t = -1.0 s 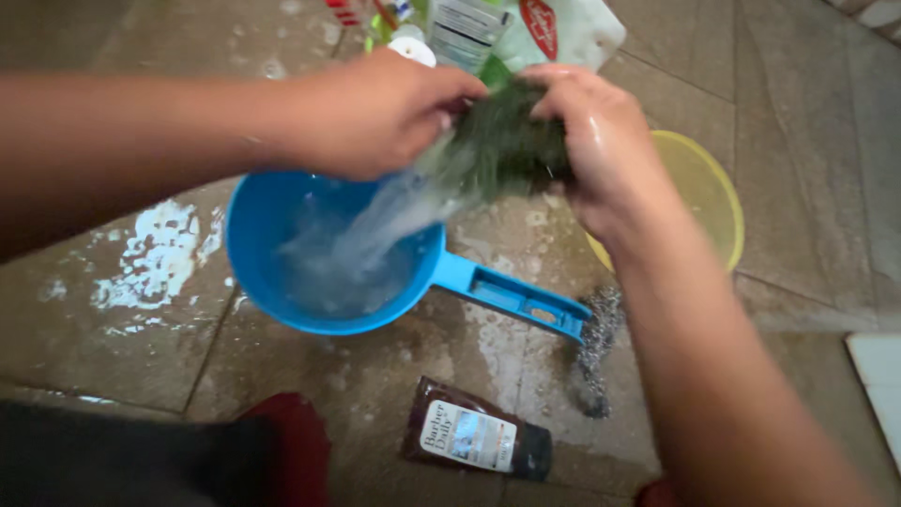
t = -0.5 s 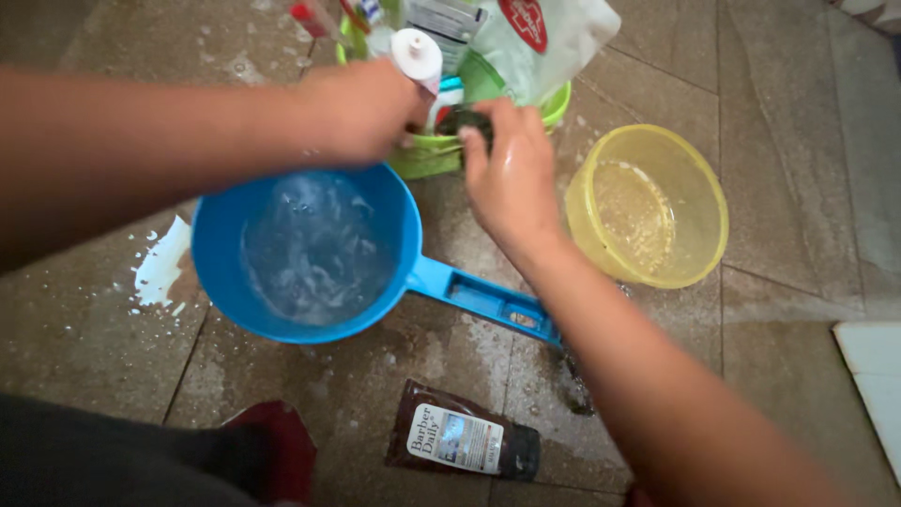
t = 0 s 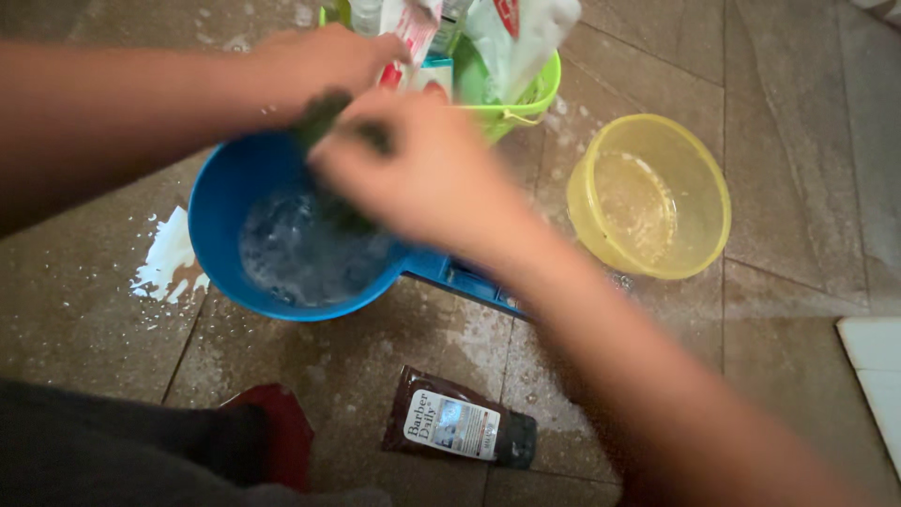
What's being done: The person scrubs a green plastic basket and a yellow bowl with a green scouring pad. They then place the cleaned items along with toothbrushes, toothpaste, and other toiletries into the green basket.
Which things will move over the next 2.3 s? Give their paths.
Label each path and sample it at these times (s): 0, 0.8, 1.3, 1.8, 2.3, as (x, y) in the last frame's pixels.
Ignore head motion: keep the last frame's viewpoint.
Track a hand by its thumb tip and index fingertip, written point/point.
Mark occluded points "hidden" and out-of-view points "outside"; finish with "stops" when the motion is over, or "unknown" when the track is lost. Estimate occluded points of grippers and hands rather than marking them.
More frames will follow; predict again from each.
dark green scouring pad: (345, 152) (556, 98) (475, 120) (475, 111) (490, 181)
green plastic basket with toiletries: (442, 63) (405, 60) (400, 63) (402, 65) (397, 42)
left hand: (375, 112)/(397, 83) (416, 141)/(457, 118) (432, 160)/(433, 162) (426, 155)/(444, 151) (324, 50)/(346, 55)
right hand: (349, 164)/(363, 145) (561, 71)/(558, 56) (479, 110)/(496, 103) (470, 117)/(494, 95) (487, 205)/(506, 177)

